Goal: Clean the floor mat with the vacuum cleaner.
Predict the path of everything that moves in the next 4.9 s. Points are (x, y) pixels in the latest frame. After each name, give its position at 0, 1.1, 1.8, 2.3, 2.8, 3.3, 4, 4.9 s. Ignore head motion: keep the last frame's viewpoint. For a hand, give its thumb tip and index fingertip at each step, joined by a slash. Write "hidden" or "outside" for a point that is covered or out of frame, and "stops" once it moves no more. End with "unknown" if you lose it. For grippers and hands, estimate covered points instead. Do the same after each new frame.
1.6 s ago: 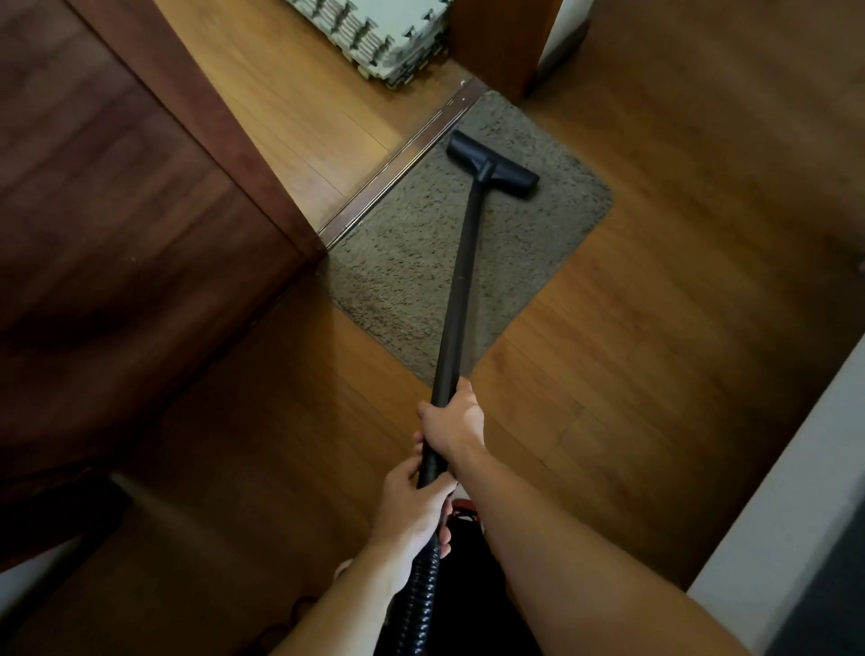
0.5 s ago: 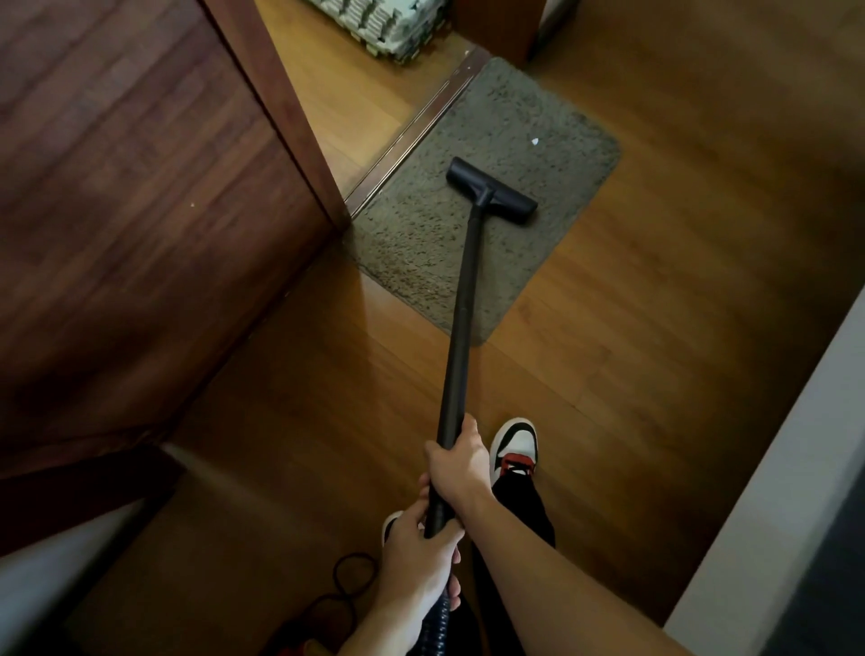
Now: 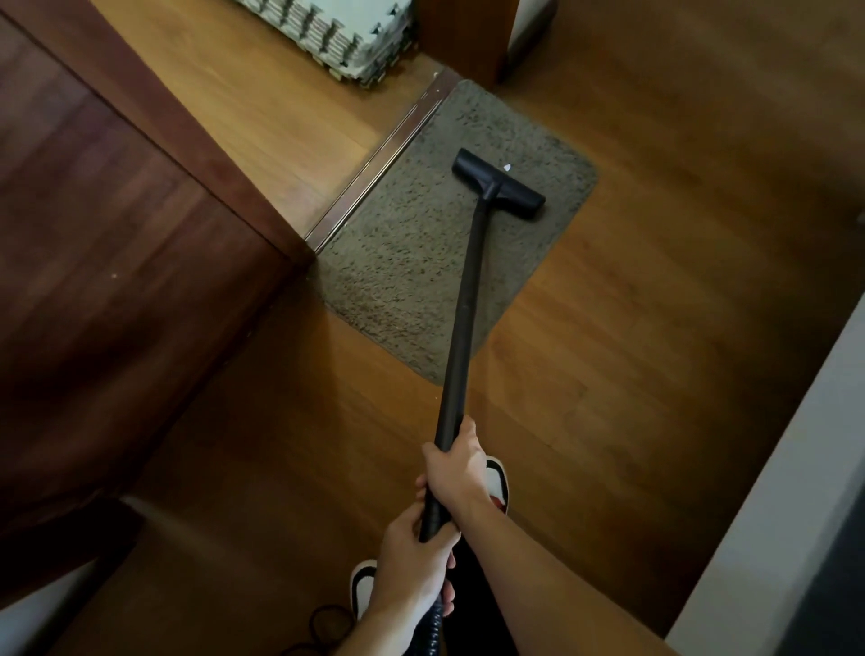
black vacuum wand with floor nozzle and hose: (464, 325) (505, 269) (425, 407) (421, 385) (436, 323) (401, 372) (314, 557) (455, 374)
left hand: (457, 526)/(457, 522) (512, 444)/(507, 462) (404, 648)/(398, 627) (420, 628)/(418, 641) (459, 503)/(456, 519) (433, 558)/(429, 574) outside (473, 554)/(472, 560)
right hand: (431, 444)/(453, 415) (473, 380)/(487, 363) (383, 555)/(413, 509) (392, 527)/(418, 485) (421, 434)/(438, 413) (394, 481)/(411, 455) outside/(330, 648) (435, 469)/(450, 445)

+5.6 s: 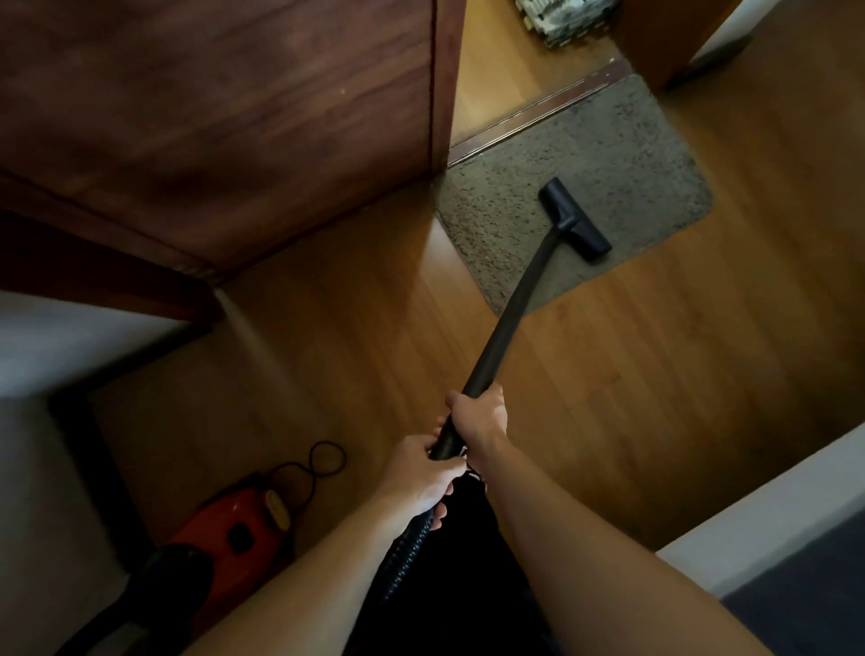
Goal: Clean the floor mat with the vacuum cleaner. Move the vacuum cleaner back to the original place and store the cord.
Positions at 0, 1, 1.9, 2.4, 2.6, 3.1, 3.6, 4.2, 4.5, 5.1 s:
black vacuum wand with floor nozzle and hose: (507, 329) (384, 424) (166, 538) (115, 542) (111, 552) (109, 551) (121, 543) (179, 553) outside outside
left hand: (463, 465)/(459, 475) outside/(252, 593) outside (269, 574)/(229, 561) (278, 563)/(237, 548) (285, 564)/(233, 551) (285, 564)/(236, 547) (205, 638)/(132, 625) outside outside
right hand: (453, 400)/(471, 390) (352, 533)/(344, 524) (166, 573)/(178, 563) (101, 567)/(106, 550) (97, 574)/(95, 566) (97, 573)/(102, 567) (109, 566)/(113, 560) (71, 598)/(84, 568) outside outside

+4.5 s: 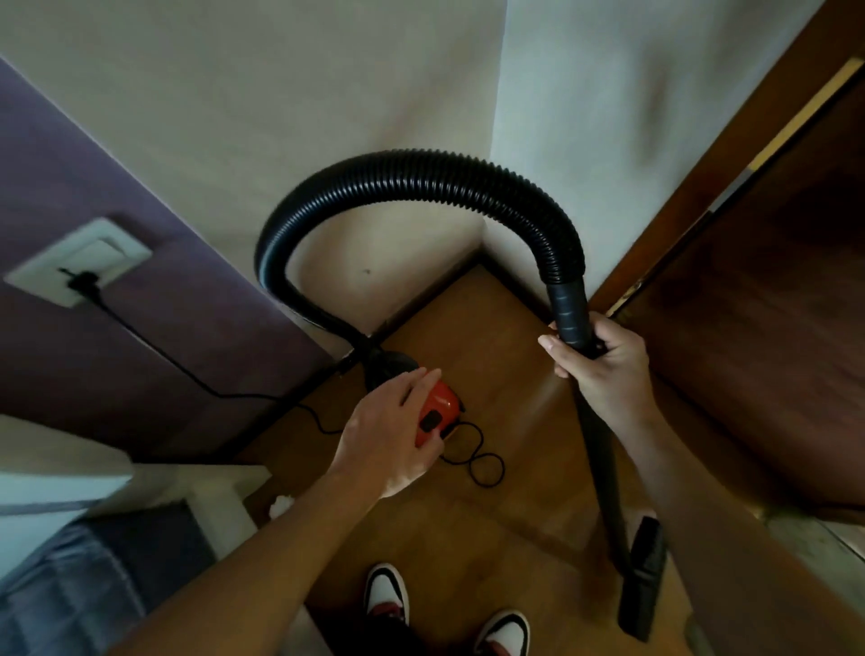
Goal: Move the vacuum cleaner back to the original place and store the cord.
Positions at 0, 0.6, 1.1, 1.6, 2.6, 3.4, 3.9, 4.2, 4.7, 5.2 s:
black vacuum wand with floor nozzle and hose: (595, 426) (550, 321) (446, 206) (404, 194) (394, 201) (376, 232) (371, 238) stops
black power cord with plug: (85, 284) (85, 284) (85, 284) (85, 284) (85, 284) (85, 284) (74, 283) (74, 279) (78, 282) (146, 315)
left hand: (443, 429)/(433, 365) (335, 385)/(319, 349) (323, 344)/(309, 318) (371, 268)/(354, 252) (304, 297)/(289, 277) (153, 320)/(111, 309) (80, 293)/(103, 300) (83, 285)/(110, 294) (77, 285)/(97, 309) (147, 317)/(174, 334)
right hand: (542, 344)/(551, 340) (492, 235)/(507, 231) (399, 129)/(414, 127) (358, 141)/(376, 129) (360, 192)/(381, 211) (349, 226)/(368, 244) (349, 243)/(367, 246) (346, 241)/(364, 253) (344, 236)/(365, 248) (340, 233)/(357, 243)

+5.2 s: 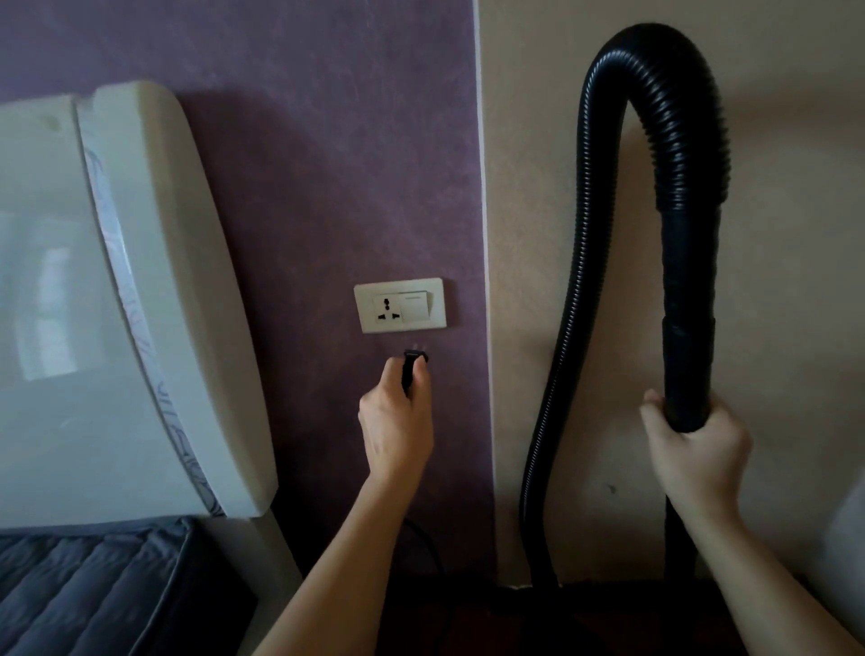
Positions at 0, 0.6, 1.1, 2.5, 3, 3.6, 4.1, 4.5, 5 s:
black vacuum wand with floor nozzle and hose: (687, 413) (707, 461) (756, 481) (820, 436) outside hidden hidden hidden hidden
red and black vacuum canister: outside outside outside outside (787, 542) hidden hidden hidden hidden
black power cord with plug: (412, 365) (553, 422) (550, 618) (571, 604) (668, 396) hidden hidden hidden hidden
left hand: (415, 361)/(420, 391) (568, 436)/(571, 442) (562, 646)/(563, 651) (604, 647)/(599, 649) (749, 442)/(727, 442) unknown
right hand: (644, 397)/(664, 417) (656, 439)/(682, 475) (698, 448)/(725, 473) (757, 419)/(784, 445) outside unknown

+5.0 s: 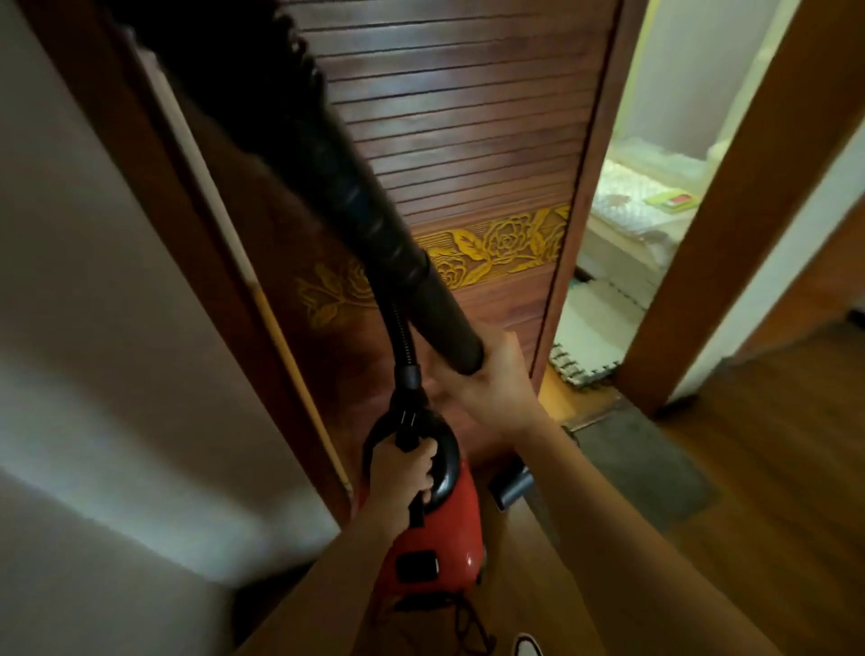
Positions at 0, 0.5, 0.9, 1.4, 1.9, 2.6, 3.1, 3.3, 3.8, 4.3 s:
black vacuum wand with floor nozzle and hose: (462, 354) (713, 448) outside outside outside outside outside outside outside outside
red and black vacuum canister: (422, 511) (501, 549) (667, 527) outside outside outside outside outside outside outside
black power cord with plug: (407, 433) (525, 460) (710, 455) outside outside outside outside outside outside outside
left hand: (430, 447)/(429, 454) (542, 490)/(539, 489) (719, 489)/(718, 486) outside outside outside outside outside outside outside
right hand: (434, 358)/(448, 362) (662, 415)/(692, 454) outside outside outside outside outside outside outside outside

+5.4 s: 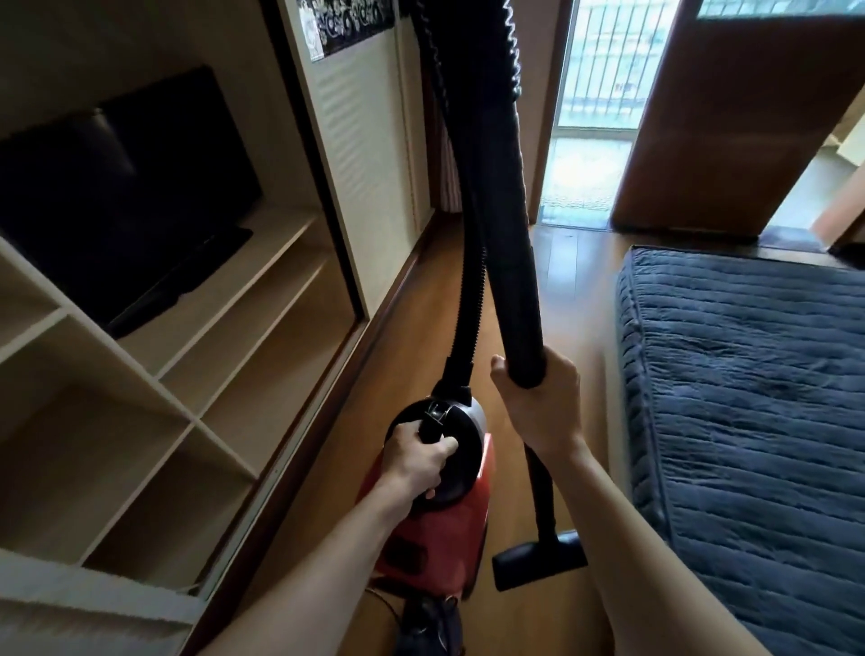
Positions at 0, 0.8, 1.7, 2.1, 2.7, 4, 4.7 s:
black vacuum wand with floor nozzle and hose: (526, 368) (514, 183) (554, 105) (549, 93) (551, 73) (522, 61) (502, 110)
red and black vacuum canister: (432, 503) (440, 279) (495, 175) (500, 154) (506, 120) (491, 101) (481, 158)
black power cord with plug: (432, 423) (449, 245) (496, 153) (503, 136) (511, 107) (491, 94) (477, 152)
left hand: (449, 451)/(441, 449) (457, 259)/(450, 254) (501, 161)/(499, 160) (507, 142)/(504, 141) (515, 112)/(513, 112) (496, 97)/(496, 96) (481, 155)/(482, 153)
right hand: (497, 367)/(511, 381) (496, 175)/(510, 194) (540, 104)/(549, 112) (537, 94)/(544, 100) (540, 74)/(547, 78) (514, 65)/(519, 60) (495, 113)/(499, 109)

